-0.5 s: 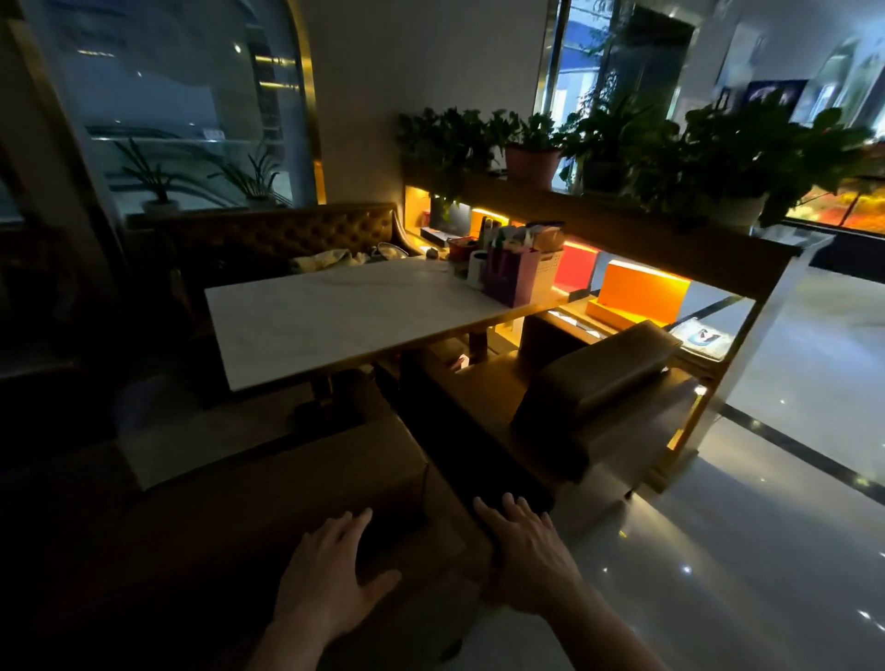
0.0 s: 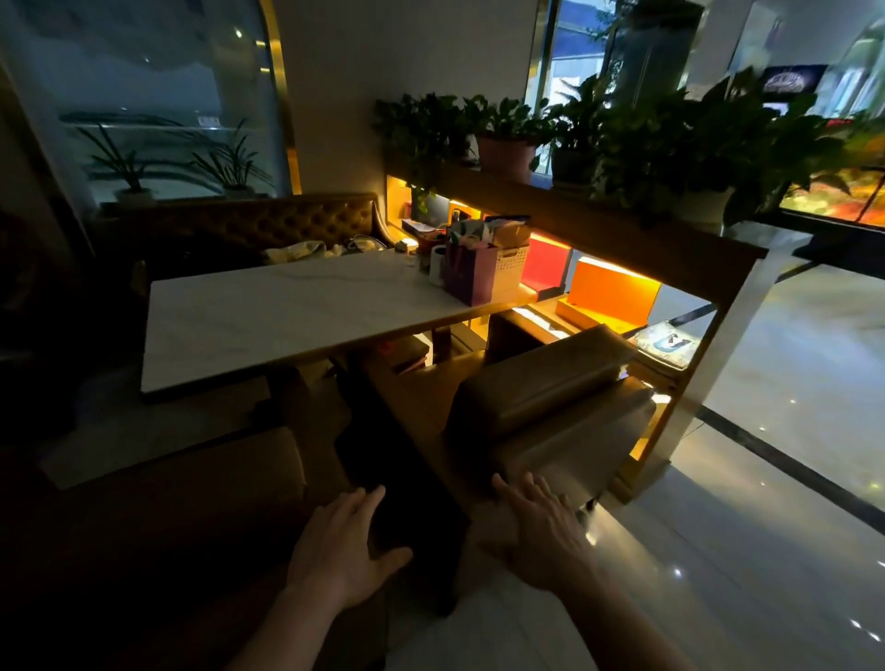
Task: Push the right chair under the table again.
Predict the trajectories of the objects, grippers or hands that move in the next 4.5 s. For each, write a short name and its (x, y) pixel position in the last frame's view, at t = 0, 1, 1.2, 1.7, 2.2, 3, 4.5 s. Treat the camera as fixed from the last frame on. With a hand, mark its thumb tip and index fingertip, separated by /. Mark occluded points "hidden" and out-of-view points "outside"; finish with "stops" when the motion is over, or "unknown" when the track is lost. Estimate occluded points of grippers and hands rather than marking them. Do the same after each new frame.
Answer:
brown leather armchair: (519, 408) (519, 408) (519, 408) (525, 405) (529, 419) (528, 439) (503, 413)
left hand: (414, 547)/(384, 479) (568, 440)/(539, 416) (568, 441)/(539, 416) (556, 448)/(522, 427) (547, 470)/(512, 453) (554, 495)/(515, 476) (521, 463)/(492, 446)
right hand: (479, 538)/(496, 469) (581, 425)/(577, 401) (588, 422)/(580, 394) (587, 428)/(580, 397) (585, 448)/(577, 417) (593, 473)/(583, 435) (567, 435)/(557, 411)

